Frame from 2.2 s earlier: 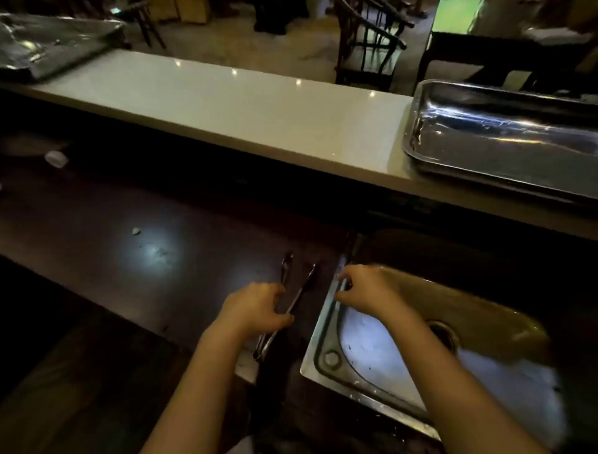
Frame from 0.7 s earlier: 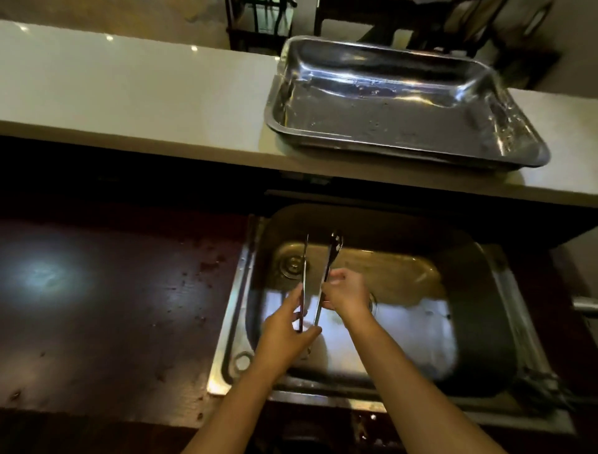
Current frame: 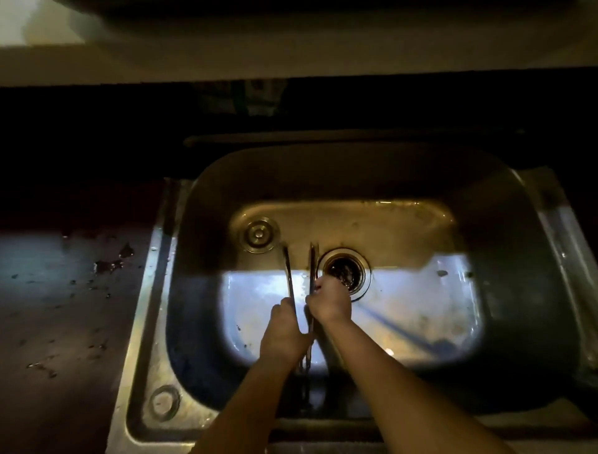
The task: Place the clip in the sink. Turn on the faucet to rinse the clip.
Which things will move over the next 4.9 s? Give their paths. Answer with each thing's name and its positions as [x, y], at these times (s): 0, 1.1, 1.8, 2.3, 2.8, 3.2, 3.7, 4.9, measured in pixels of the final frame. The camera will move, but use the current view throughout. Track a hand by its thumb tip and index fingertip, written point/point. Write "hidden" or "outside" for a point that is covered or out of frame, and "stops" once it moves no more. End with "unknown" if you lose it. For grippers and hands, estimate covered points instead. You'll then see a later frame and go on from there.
metal tongs (clip): [302, 300] [298, 297] [298, 297] [298, 297] [297, 294] [296, 292] [329, 300] [419, 339]
left hand: [316, 329]/[298, 304] [369, 336]/[357, 304] [456, 394]/[441, 332] [458, 394]/[438, 330] [324, 310]/[287, 306] [314, 328]/[291, 316] [345, 319]/[322, 318] [490, 442]/outside
right hand: [311, 297]/[308, 292] [425, 314]/[425, 293] [582, 421]/outside [563, 386]/outside [454, 366]/[450, 333] [413, 340]/[401, 326] [345, 301]/[349, 318] [462, 291]/[483, 261]

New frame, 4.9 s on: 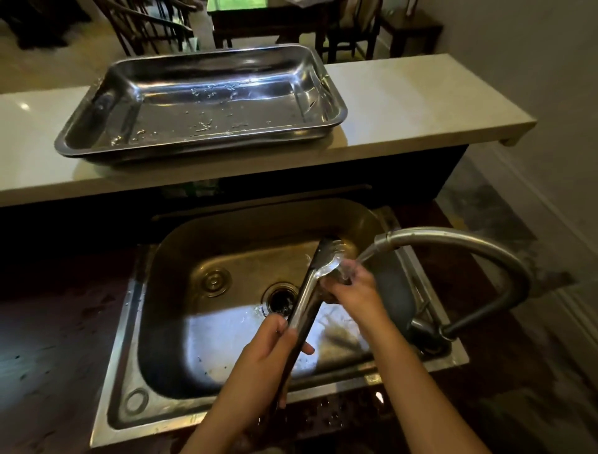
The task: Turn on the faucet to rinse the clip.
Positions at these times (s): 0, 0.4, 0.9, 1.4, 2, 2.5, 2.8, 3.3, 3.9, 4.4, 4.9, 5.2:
metal tongs (clip): [302, 314] [305, 309] [313, 284] [341, 271] [327, 284] [312, 291] [337, 327] [326, 295] [339, 293] [328, 269] [331, 304] [302, 296]
left hand: [294, 324]/[299, 341] [298, 318]/[301, 330] [307, 294]/[309, 312] [329, 272]/[333, 292] [319, 281]/[339, 296] [333, 317]/[341, 316] [338, 350]/[351, 359] [337, 315]/[348, 322] [344, 317]/[358, 318] [341, 288]/[353, 290] [339, 326]/[357, 333] [308, 316]/[329, 326]
right hand: [320, 279]/[327, 259] [325, 283]/[319, 270] [326, 302]/[314, 292] [349, 331]/[317, 324] [371, 299]/[365, 257] [361, 321]/[340, 274] [367, 324]/[332, 284] [368, 334]/[334, 287] [386, 302]/[350, 260] [379, 309]/[367, 282] [348, 288]/[354, 272] [334, 290]/[354, 265]

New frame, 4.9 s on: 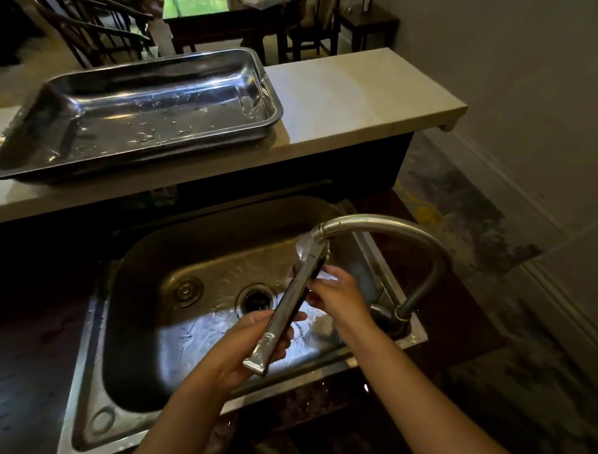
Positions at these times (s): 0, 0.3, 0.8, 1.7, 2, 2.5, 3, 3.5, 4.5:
metal tongs (clip): [292, 300] [262, 296] [275, 289] [280, 273] [285, 270] [276, 251] [286, 240] [281, 283] [273, 332]
left hand: [292, 320]/[309, 323] [258, 313]/[280, 321] [251, 304]/[263, 315] [254, 286]/[266, 303] [268, 293]/[278, 301] [281, 273]/[290, 273] [296, 263]/[299, 267] [294, 297]/[307, 302] [249, 361]/[261, 361]
right hand: [305, 281]/[311, 266] [289, 285]/[310, 259] [305, 278]/[306, 259] [321, 287]/[298, 270] [310, 315]/[279, 299] [310, 297]/[288, 296] [306, 273]/[296, 279] [300, 298]/[306, 292] [307, 267]/[309, 264]

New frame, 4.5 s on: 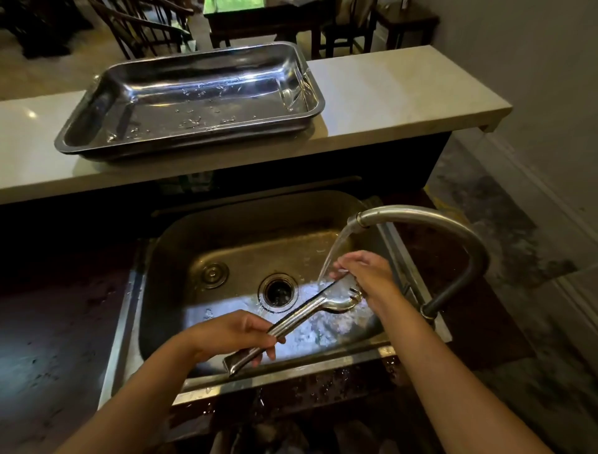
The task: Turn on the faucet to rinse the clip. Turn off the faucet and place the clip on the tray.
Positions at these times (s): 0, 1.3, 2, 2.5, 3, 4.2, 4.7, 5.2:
metal tongs (clip): [299, 316] [367, 269] [324, 278] [319, 279] [317, 275] [219, 263] [194, 234] [195, 261]
left hand: [277, 340]/[287, 342] [312, 293]/[321, 292] [285, 301]/[293, 304] [281, 309]/[287, 308] [281, 304]/[289, 303] [153, 288]/[193, 296] [187, 269]/[200, 277] [179, 273]/[194, 268]
right hand: [335, 258]/[337, 255] [311, 284]/[306, 287] [380, 305]/[398, 269] [389, 301]/[405, 271] [371, 311]/[393, 280] [225, 265]/[216, 263] [206, 229]/[208, 235] [202, 248]/[203, 243]

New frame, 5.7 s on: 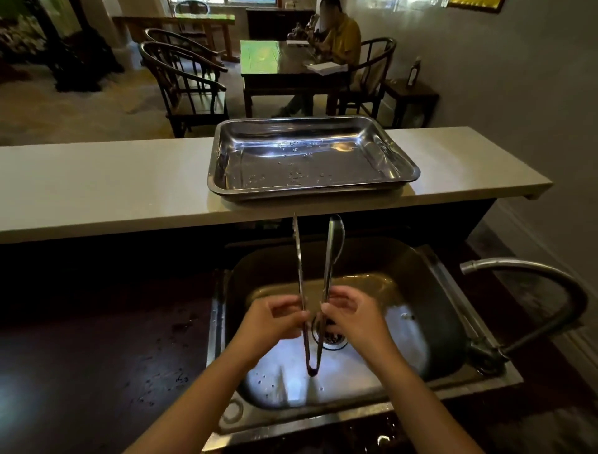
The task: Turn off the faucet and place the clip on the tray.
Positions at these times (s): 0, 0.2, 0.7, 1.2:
metal tongs (clip): [314, 292] [320, 270] [325, 137] [309, 139]
left hand: [307, 314]/[312, 300] [309, 291]/[314, 274] [317, 154]/[321, 150] [306, 141]/[301, 150]
right hand: [321, 305]/[322, 290] [324, 282]/[325, 265] [334, 142]/[333, 132] [315, 138]/[315, 142]

